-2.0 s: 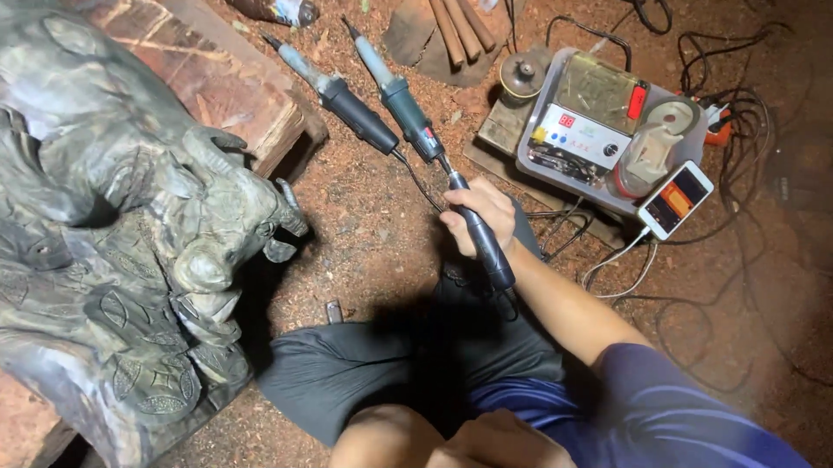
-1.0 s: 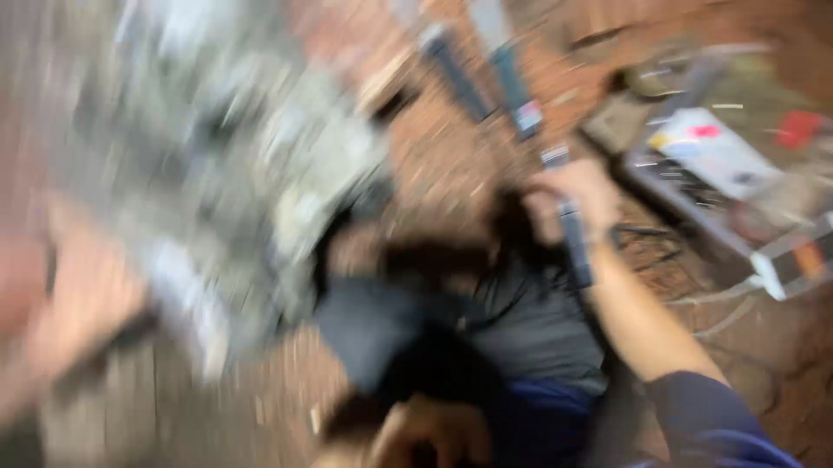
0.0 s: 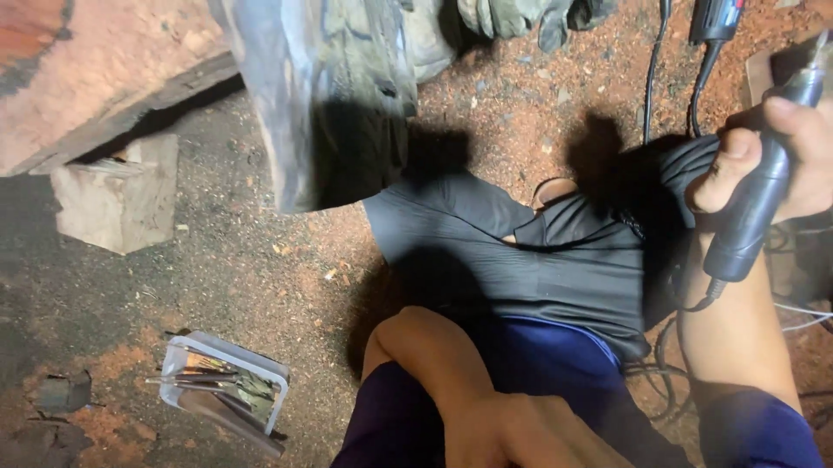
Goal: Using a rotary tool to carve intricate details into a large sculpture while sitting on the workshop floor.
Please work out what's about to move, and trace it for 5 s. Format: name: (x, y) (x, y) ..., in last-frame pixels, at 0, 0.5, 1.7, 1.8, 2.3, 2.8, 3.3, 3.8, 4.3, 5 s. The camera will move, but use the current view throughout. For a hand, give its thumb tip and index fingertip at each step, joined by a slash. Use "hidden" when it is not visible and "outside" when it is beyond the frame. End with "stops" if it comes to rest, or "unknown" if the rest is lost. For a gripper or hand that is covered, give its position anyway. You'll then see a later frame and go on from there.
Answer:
dark blue rotary carving handpiece: (763, 179) (746, 175) (615, 189) (616, 166) (597, 139) (595, 129) (599, 127) (586, 123) (587, 113) (591, 153)
left hand: outside (514, 324)/(527, 309) (613, 105)/(650, 112) (614, 104)/(651, 77) (594, 74)/(628, 49) (595, 66)/(624, 37) (599, 66)/(628, 37) (583, 64)/(598, 94) (586, 54)/(595, 113) (606, 104)/(632, 97)
right hand: (748, 133)/(775, 103) (714, 115)/(753, 85) (631, 194)/(626, 115) (618, 171)/(639, 84) (601, 140)/(622, 53) (592, 135)/(614, 51) (595, 135)/(618, 52) (580, 134)/(612, 62) (574, 134)/(604, 62) (587, 171)/(620, 90)

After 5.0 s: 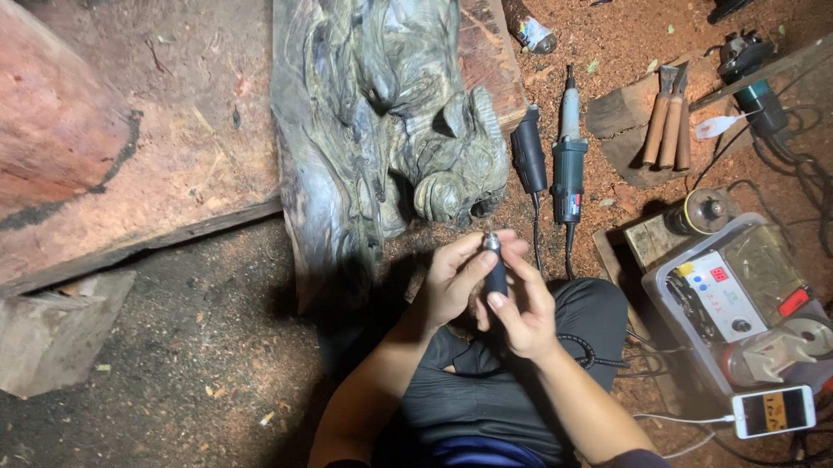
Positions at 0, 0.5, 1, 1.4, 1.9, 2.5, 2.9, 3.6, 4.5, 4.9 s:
dark blue rotary carving handpiece: (496, 278) (562, 308) (551, 289) (544, 285) (547, 285) (554, 285) (557, 282) stops
left hand: (499, 249)/(512, 247) (528, 257)/(545, 247) (500, 244)/(514, 256) (499, 236)/(510, 250) (499, 234)/(513, 244) (505, 238)/(520, 244) (509, 235)/(522, 235) stops
right hand: (495, 291)/(506, 243) (523, 299)/(536, 254) (501, 261)/(509, 236) (502, 253)/(509, 231) (503, 252)/(510, 228) (505, 258)/(507, 228) (514, 253)/(515, 220) stops

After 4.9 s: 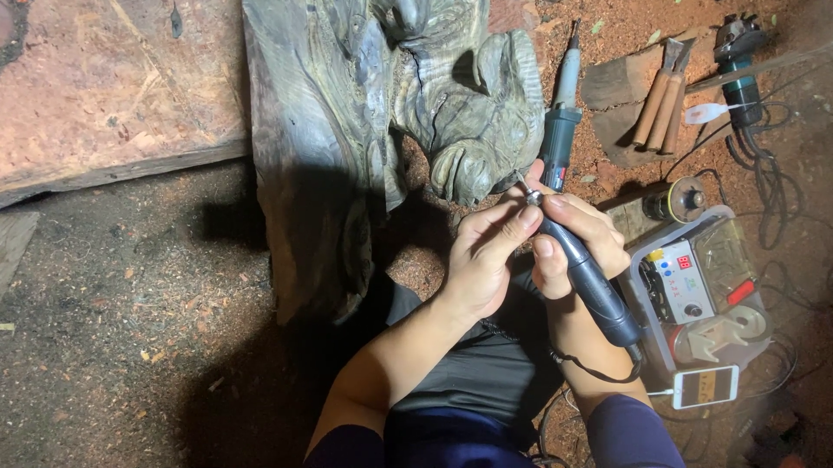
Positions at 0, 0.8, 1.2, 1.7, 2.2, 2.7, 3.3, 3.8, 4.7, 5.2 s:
dark blue rotary carving handpiece: (584, 270) (584, 264) (593, 263) (593, 259) (605, 247) (602, 248) (598, 249) (500, 271) (484, 244) (484, 240)
left hand: (538, 211)/(551, 217) (530, 214)/(544, 212) (541, 211)/(555, 209) (540, 214)/(553, 201) (534, 214)/(546, 204) (531, 205)/(543, 196) (531, 209)/(544, 201) (526, 237)/(529, 255) (504, 218)/(510, 209) (504, 215)/(510, 203)
right hand: (536, 237)/(543, 200) (533, 236)/(534, 198) (548, 240)/(551, 200) (546, 239)/(550, 197) (552, 233)/(542, 197) (546, 229)/(541, 189) (547, 231)/(545, 192) (488, 295)/(507, 238) (458, 255)/(497, 206) (459, 249)/(497, 205)

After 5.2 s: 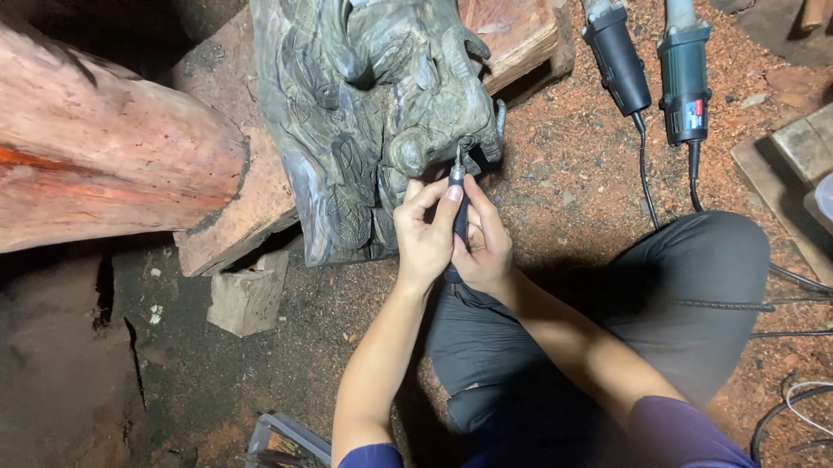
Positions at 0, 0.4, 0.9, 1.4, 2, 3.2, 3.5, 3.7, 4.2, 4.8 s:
dark blue rotary carving handpiece: (459, 218) (460, 219) (458, 220) (458, 220) (460, 217) (521, 223) (514, 237) (540, 259) (488, 224) (488, 224)
left hand: (456, 193)/(461, 180) (457, 196)/(461, 185) (453, 199)/(458, 186) (455, 198)/(459, 185) (459, 194)/(462, 180) (508, 203)/(517, 187) (490, 206)/(511, 192) (494, 208)/(522, 201) (469, 198)/(481, 194) (467, 197)/(479, 189)
right hand: (453, 232)/(472, 184) (452, 234)/(470, 186) (453, 234)/(472, 181) (450, 231)/(471, 180) (455, 222)/(473, 178) (510, 239)/(520, 196) (530, 260)/(522, 208) (576, 261)/(545, 222) (499, 234)/(503, 188) (499, 233)/(501, 186)

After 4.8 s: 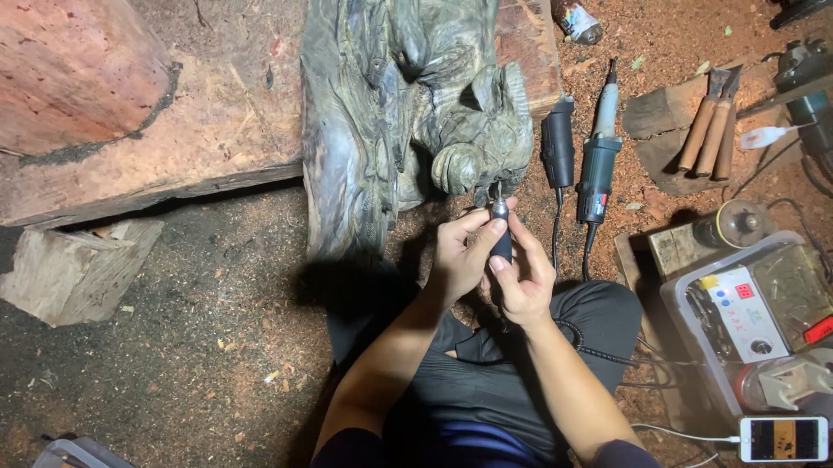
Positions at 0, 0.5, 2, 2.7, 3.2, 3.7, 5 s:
dark blue rotary carving handpiece: (501, 250) (501, 248) (505, 249) (506, 248) (511, 250) (531, 246) (548, 305)
left hand: (502, 219)/(513, 215) (505, 225)/(516, 221) (505, 229)/(516, 206) (509, 220)/(518, 208) (517, 225)/(526, 214) (531, 217)/(542, 219) (549, 276)/(565, 275)
right hand: (498, 259)/(515, 216) (497, 256)/(513, 215) (500, 258)/(518, 217) (504, 256)/(523, 218) (510, 259)/(528, 220) (529, 256)/(542, 212) (539, 328)/(556, 272)

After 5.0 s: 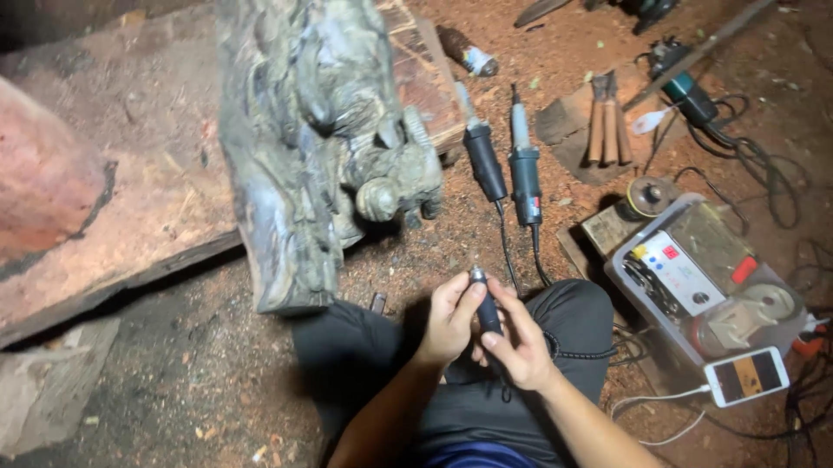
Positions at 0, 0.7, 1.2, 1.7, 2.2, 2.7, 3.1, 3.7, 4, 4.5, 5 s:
dark blue rotary carving handpiece: (488, 316) (472, 326) (416, 294) (399, 287) (396, 286) (399, 286) (402, 289) (403, 289) (405, 289) (396, 289) (390, 291)
left hand: (480, 289)/(494, 286) (466, 304)/(477, 292) (396, 278)/(417, 263) (372, 262)/(391, 275) (383, 261)/(399, 260) (389, 263)/(402, 259) (391, 264)/(403, 254) (393, 268)/(413, 257) (394, 268)/(415, 255) (384, 266)/(407, 260) (377, 264)/(396, 271)
right hand: (487, 340)/(489, 285) (470, 352)/(476, 305) (422, 312)/(423, 267) (412, 306)/(414, 260) (403, 310)/(407, 262) (399, 307)/(413, 259) (401, 308)/(413, 260) (406, 306)/(413, 261) (404, 303)/(414, 259) (400, 315)/(407, 264) (395, 324)/(403, 262)

